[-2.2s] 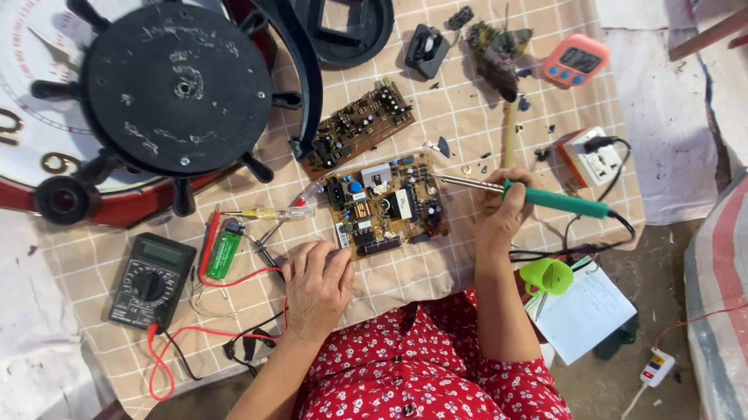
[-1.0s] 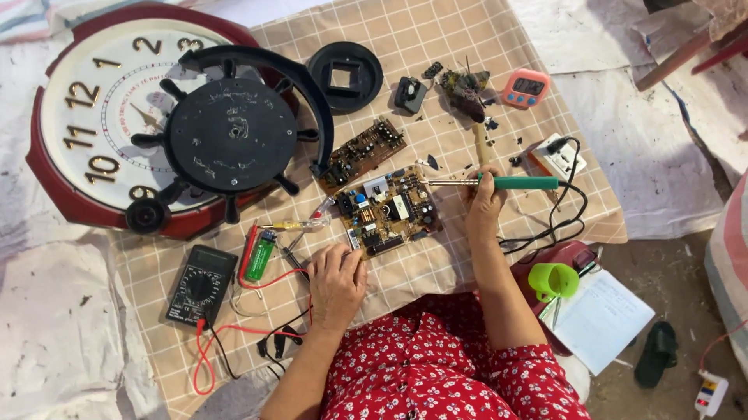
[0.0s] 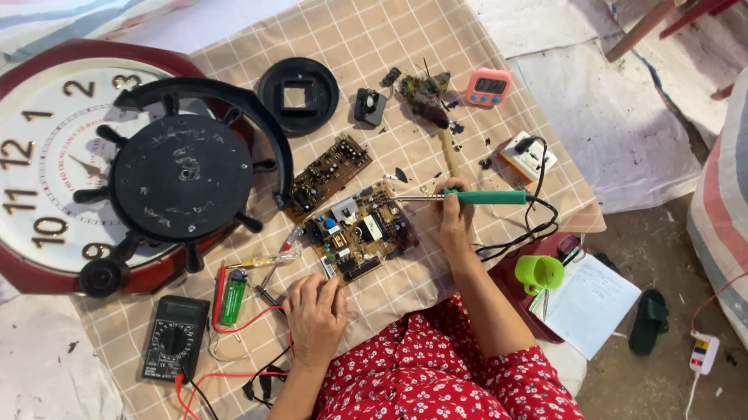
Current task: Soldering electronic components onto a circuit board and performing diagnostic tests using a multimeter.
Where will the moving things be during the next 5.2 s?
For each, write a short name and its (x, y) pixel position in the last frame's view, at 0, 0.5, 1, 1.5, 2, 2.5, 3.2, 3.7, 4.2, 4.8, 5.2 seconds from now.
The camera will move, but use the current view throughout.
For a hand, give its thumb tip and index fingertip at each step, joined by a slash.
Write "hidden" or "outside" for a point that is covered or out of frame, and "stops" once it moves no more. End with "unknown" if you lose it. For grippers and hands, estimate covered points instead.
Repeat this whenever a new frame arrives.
left hand: (338, 290)/(334, 278) (330, 282)/(334, 272) (330, 271)/(321, 257) (332, 259)/(324, 247) (330, 256)/(325, 246) stops
right hand: (447, 191)/(443, 190) (445, 190)/(445, 191) (457, 193)/(460, 190) (443, 182)/(448, 186) (441, 183)/(448, 184) (440, 183)/(447, 186) (454, 188)/(461, 190) (447, 186)/(453, 188) (444, 185)/(451, 187) (450, 184)/(457, 187) (454, 185)/(458, 187)

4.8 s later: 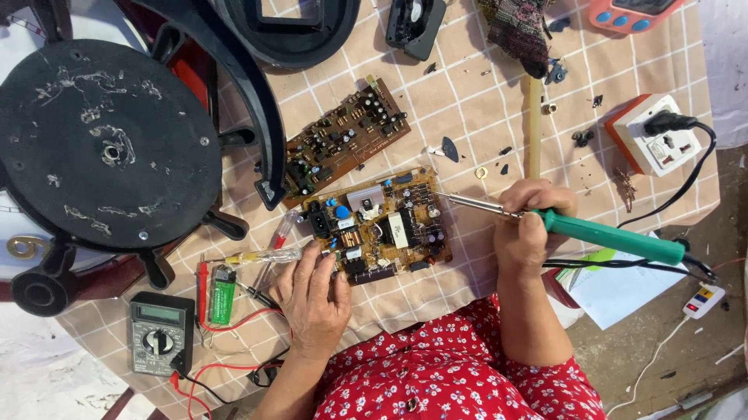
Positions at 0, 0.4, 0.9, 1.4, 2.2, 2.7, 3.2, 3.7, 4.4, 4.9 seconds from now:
green-handled soldering iron: (561, 224) (562, 222) (559, 223) (556, 223) (554, 225) (567, 235) (560, 225) (557, 227) (559, 215) (562, 206)
left hand: (339, 272)/(333, 257) (339, 271)/(332, 257) (339, 271)/(332, 257) (337, 271)/(331, 257) (277, 263)/(267, 251) (281, 262)/(270, 259) (343, 288)/(317, 271) (345, 289)/(319, 272) (342, 293)/(318, 276) (344, 300)/(320, 278)
right hand: (530, 211)/(536, 208) (533, 210)/(537, 206) (528, 211)/(532, 208) (526, 210)/(532, 206) (523, 210)/(531, 207) (535, 220)/(541, 218) (528, 212)/(535, 208) (526, 217)/(531, 210) (533, 203)/(533, 200) (545, 191)/(541, 187)

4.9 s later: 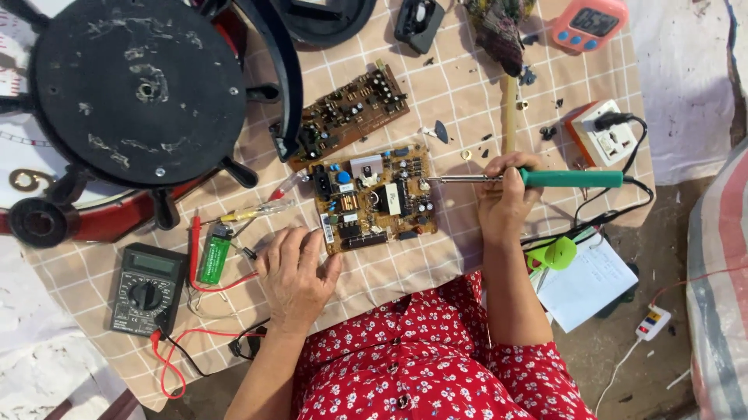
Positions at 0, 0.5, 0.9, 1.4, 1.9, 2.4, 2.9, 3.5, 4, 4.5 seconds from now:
green-handled soldering iron: (532, 178) (530, 178) (530, 181) (535, 184) (533, 182) (532, 184) (530, 198) (529, 194) (537, 191) (537, 190)
right hand: (518, 163)/(515, 164) (519, 165)/(517, 164) (519, 169)/(516, 168) (517, 176)/(519, 175) (511, 173)/(514, 174) (511, 176)/(514, 176) (506, 187)/(511, 187) (505, 185)/(511, 185) (518, 183)/(520, 183) (515, 184)/(516, 184)

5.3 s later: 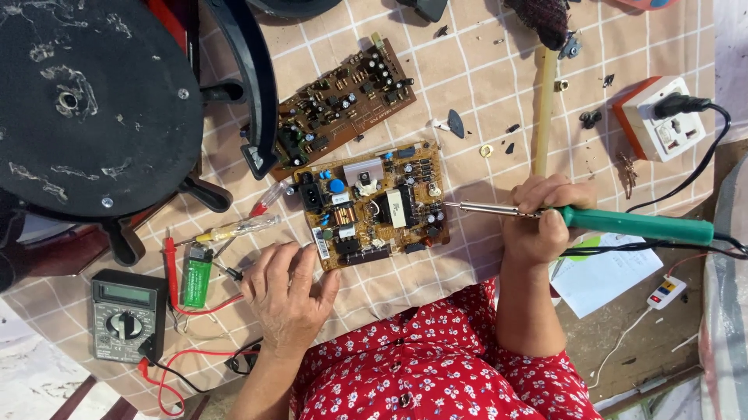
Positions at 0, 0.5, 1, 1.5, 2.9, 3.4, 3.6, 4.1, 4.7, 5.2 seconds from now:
green-handled soldering iron: (577, 218) (574, 222) (574, 221) (572, 220) (572, 223) (562, 220) stops

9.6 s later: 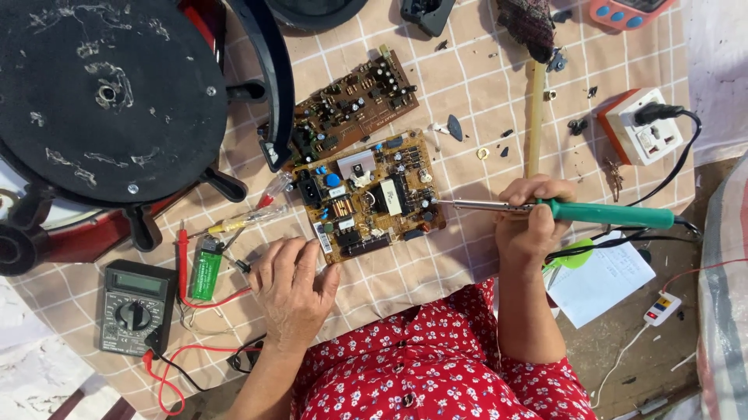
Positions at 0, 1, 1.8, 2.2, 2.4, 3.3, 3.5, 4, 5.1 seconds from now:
green-handled soldering iron: (555, 210) (552, 216) (559, 211) (547, 127) (535, 121) (518, 119) stops
left hand: (336, 264)/(315, 243) (338, 273)/(317, 250) (331, 278)/(307, 255) (324, 275)/(306, 254) (316, 279)/(299, 258) (163, 331)/(87, 318) (163, 329)/(92, 316) (261, 238)/(240, 219) (255, 255)/(247, 242)
right hand: (538, 203)/(538, 197) (535, 219)/(528, 203) (532, 206)/(538, 198) (558, 125)/(527, 108) (549, 128)/(520, 95) (458, 220)/(444, 215) (471, 210)/(459, 189) (451, 206)/(438, 190) (421, 226)/(409, 221)

